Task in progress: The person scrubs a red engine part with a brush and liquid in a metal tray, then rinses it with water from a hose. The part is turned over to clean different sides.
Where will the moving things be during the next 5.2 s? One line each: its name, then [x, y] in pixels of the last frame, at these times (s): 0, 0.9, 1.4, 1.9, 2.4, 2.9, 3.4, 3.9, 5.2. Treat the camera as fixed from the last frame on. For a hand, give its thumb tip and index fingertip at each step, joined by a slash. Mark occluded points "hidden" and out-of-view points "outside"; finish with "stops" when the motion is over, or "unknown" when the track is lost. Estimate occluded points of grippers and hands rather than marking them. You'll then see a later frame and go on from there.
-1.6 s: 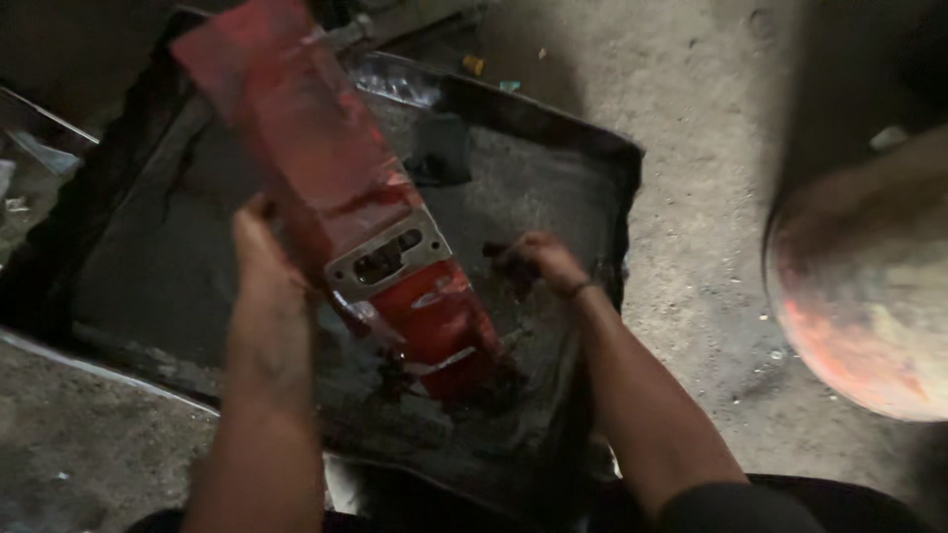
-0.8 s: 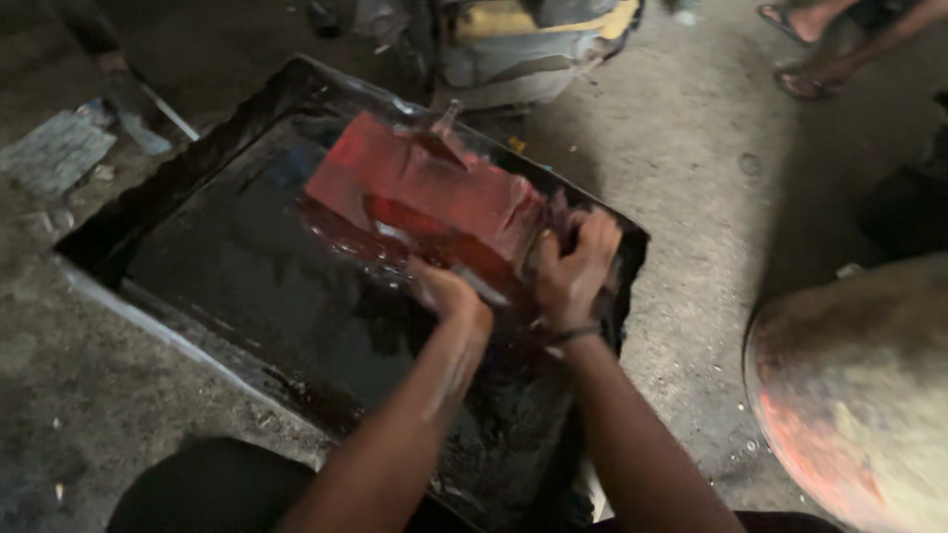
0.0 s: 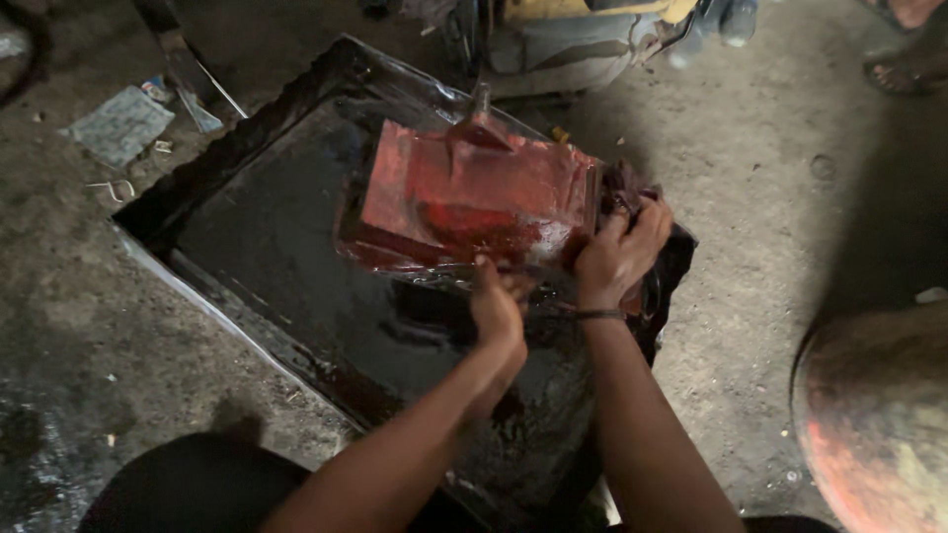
red metal engine housing: [474, 204] [478, 220] [491, 191] [500, 193] [497, 186] [503, 194] [503, 178] hidden [515, 194]
dark maroon rag: [628, 192] [610, 166] [627, 137] [654, 249] [560, 298] [812, 86] [575, 261] [489, 324] hidden
left hand: [480, 263]/[506, 274] [499, 156]/[440, 150] [522, 98]/[458, 78] [534, 98]/[481, 90] [520, 70]/[461, 41] [518, 85]/[466, 89] [532, 66]/[474, 46] unknown
right hand: [622, 209]/[635, 201] [604, 178]/[619, 166] [625, 142]/[635, 146] [695, 246]/[684, 228] [579, 286]/[568, 287] [890, 67]/[867, 72] unknown

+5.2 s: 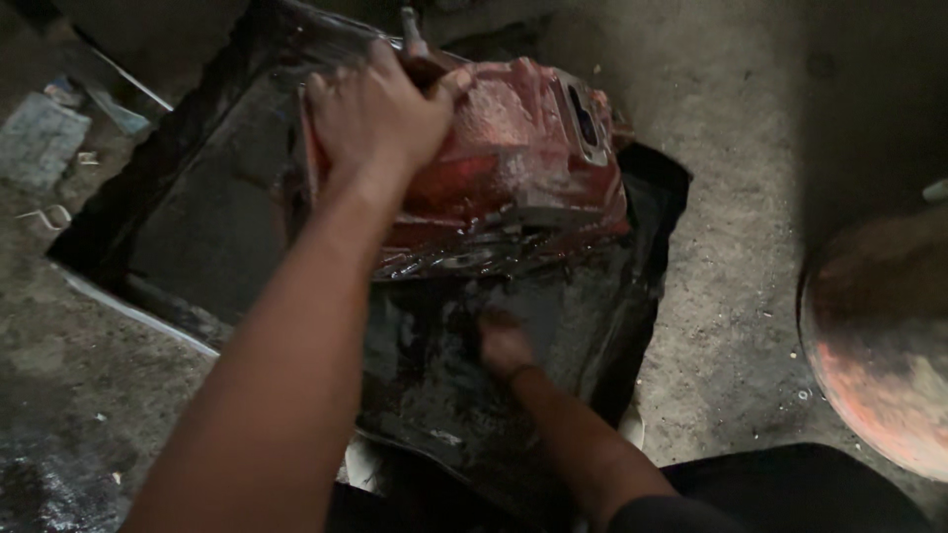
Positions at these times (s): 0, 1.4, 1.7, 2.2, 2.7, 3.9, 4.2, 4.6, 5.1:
red metal engine housing: [467, 170] [441, 181] [450, 178] [471, 171] [459, 171] [474, 162] [466, 164] [451, 163] [448, 155]
dark maroon rag: hidden [432, 102] [455, 74] [399, 89] [367, 122] [366, 113] [379, 96] [393, 75] [355, 49]
left hand: [459, 74]/[380, 53] [396, 86]/[335, 31] [394, 145]/[328, 53] [374, 110]/[341, 38] [338, 82]/[330, 66] [332, 73]/[292, 54] [351, 95]/[308, 52] [370, 71]/[360, 42] [361, 67]/[320, 23]
right hand: [487, 341]/[483, 317] [460, 84]/[478, 67] [470, 68]/[497, 51] [399, 119]/[402, 80] [373, 142]/[370, 105] [373, 138]/[370, 82] [381, 123]/[384, 77] [394, 98]/[394, 63] [368, 57]/[346, 18]

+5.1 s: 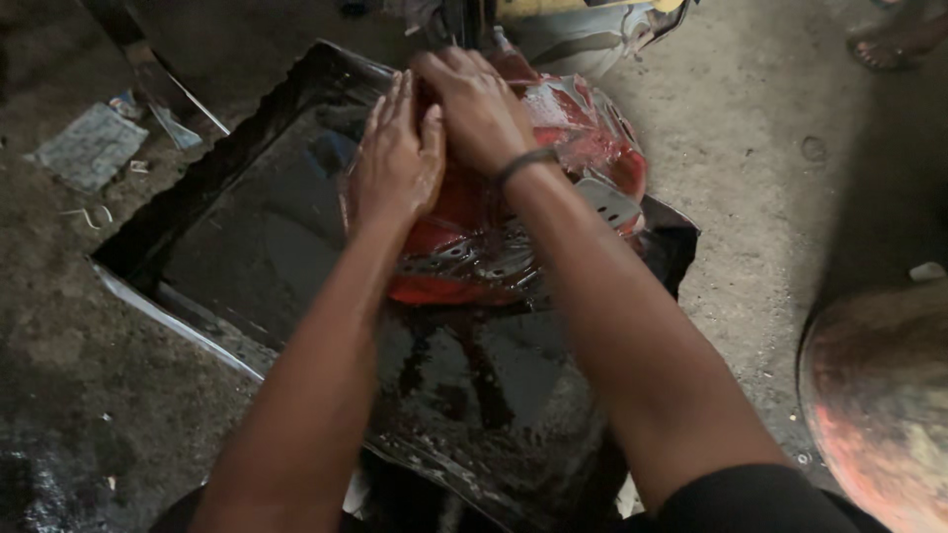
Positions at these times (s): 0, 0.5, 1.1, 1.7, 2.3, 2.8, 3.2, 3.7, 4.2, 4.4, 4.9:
red metal engine housing: [496, 185] [491, 191] [509, 190] [502, 188] [505, 185] [506, 182] [505, 182] [503, 187] [507, 204] [509, 211] [507, 218]
dark maroon rag: [430, 92] [447, 134] [464, 131] [483, 133] [468, 107] [566, 126] [569, 120] [508, 74] [523, 104] [532, 102] [518, 86]
left hand: [435, 107]/[402, 70] [423, 100]/[399, 76] [442, 98]/[420, 72] [470, 141]/[436, 71] [462, 129]/[430, 65] [460, 125]/[431, 65] [455, 127]/[424, 71] [457, 132]/[425, 74] [510, 124]/[487, 71] [513, 133]/[499, 89] [518, 164]/[501, 102]
right hand: [440, 99]/[425, 68] [455, 126]/[432, 102] [470, 133]/[452, 105] [493, 155]/[476, 127] [482, 114]/[476, 87] [566, 125]/[570, 106] [576, 117]/[573, 102] [506, 102]/[509, 82] [525, 121]/[532, 87] [526, 104]/[533, 72] [511, 93]/[530, 59]

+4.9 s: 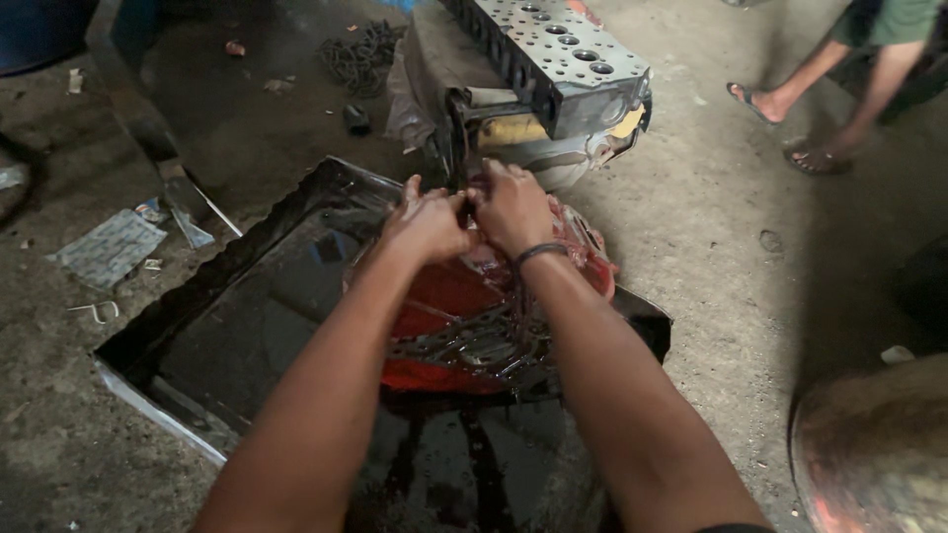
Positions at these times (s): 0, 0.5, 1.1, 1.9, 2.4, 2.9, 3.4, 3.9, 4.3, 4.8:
dark maroon rag: [480, 184] [516, 181] [492, 173] [471, 148] [462, 170] [464, 161] [489, 189] [510, 203] [520, 214] [519, 208]
left hand: [483, 246]/[467, 196] [510, 268]/[476, 164] [492, 278]/[460, 175] [509, 266]/[452, 169] [503, 268]/[451, 186] [506, 262]/[450, 184] [500, 253]/[450, 183] [497, 247]/[443, 177] [501, 262]/[448, 184] [499, 266]/[447, 180]
right hand: [474, 189]/[488, 162] [523, 146]/[529, 146] [492, 161]/[503, 155] [464, 154]/[467, 147] [454, 162]/[459, 158] [468, 152]/[471, 154] [493, 191]/[498, 178] [510, 192]/[509, 180] [516, 191]/[522, 181] [510, 193]/[512, 183]

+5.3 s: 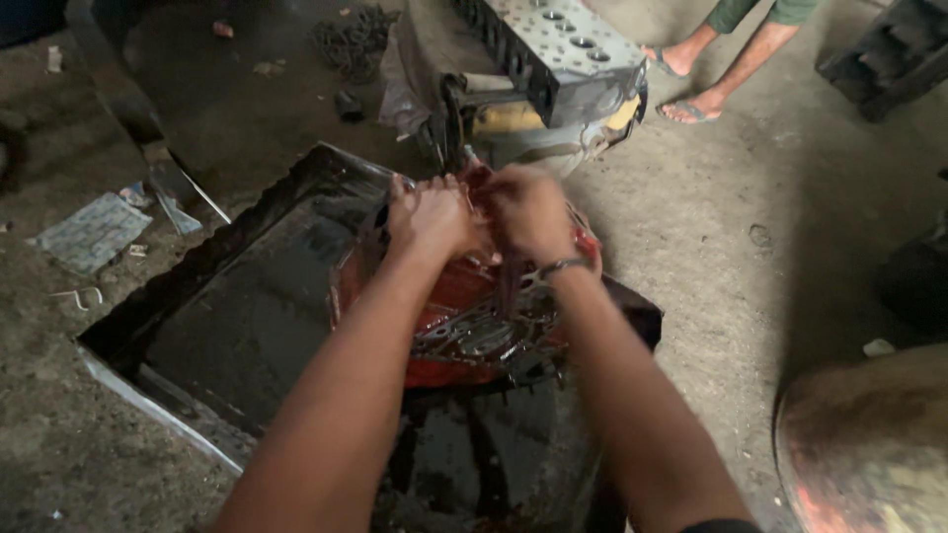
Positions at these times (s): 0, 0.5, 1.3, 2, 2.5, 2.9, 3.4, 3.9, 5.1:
red metal engine housing: [467, 278] [465, 279] [469, 270] [465, 271] [466, 268] [467, 267] [472, 267] [464, 265] [488, 264]
dark maroon rag: [496, 201] [477, 198] [555, 201] [549, 205] [550, 193] [550, 207] [559, 206] [564, 243] [550, 235]
left hand: [496, 256]/[443, 172] [492, 254]/[442, 170] [499, 254]/[445, 162] [503, 268]/[490, 176] [501, 269]/[490, 175] [503, 273]/[492, 179] [501, 270]/[489, 179] [497, 265]/[484, 173] [495, 256]/[487, 166]
right hand: [498, 196]/[493, 185] [487, 203]/[480, 187] [557, 184]/[563, 177] [554, 199]/[561, 191] [553, 177]/[552, 173] [560, 194]/[559, 185] [561, 197]/[552, 188] [563, 238]/[566, 224] [557, 228]/[560, 217]

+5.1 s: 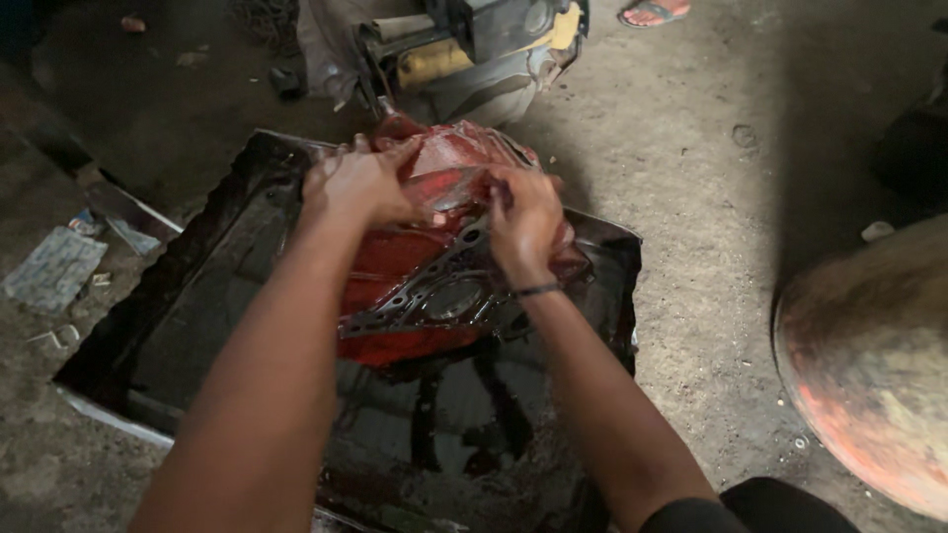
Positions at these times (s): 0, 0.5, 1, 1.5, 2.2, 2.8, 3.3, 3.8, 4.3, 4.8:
dark maroon rag: [499, 195] [493, 201] [461, 214] [448, 241] [397, 294] [415, 289] [434, 331] [501, 361] [489, 367] [486, 391]
left hand: [441, 231]/[415, 134] [440, 227]/[418, 134] [442, 205]/[418, 137] [440, 190]/[421, 138] [442, 187]/[417, 139] [438, 192]/[416, 148] [440, 186]/[415, 145] [439, 191]/[414, 144] stops
right hand: [505, 187]/[506, 175] [499, 197]/[497, 186] [459, 225]/[466, 209] [444, 234]/[446, 231] [396, 274]/[402, 260] [422, 269]/[423, 262] [435, 359]/[434, 348] [495, 396]/[500, 364] [486, 400]/[483, 391] [486, 400]/[491, 394]

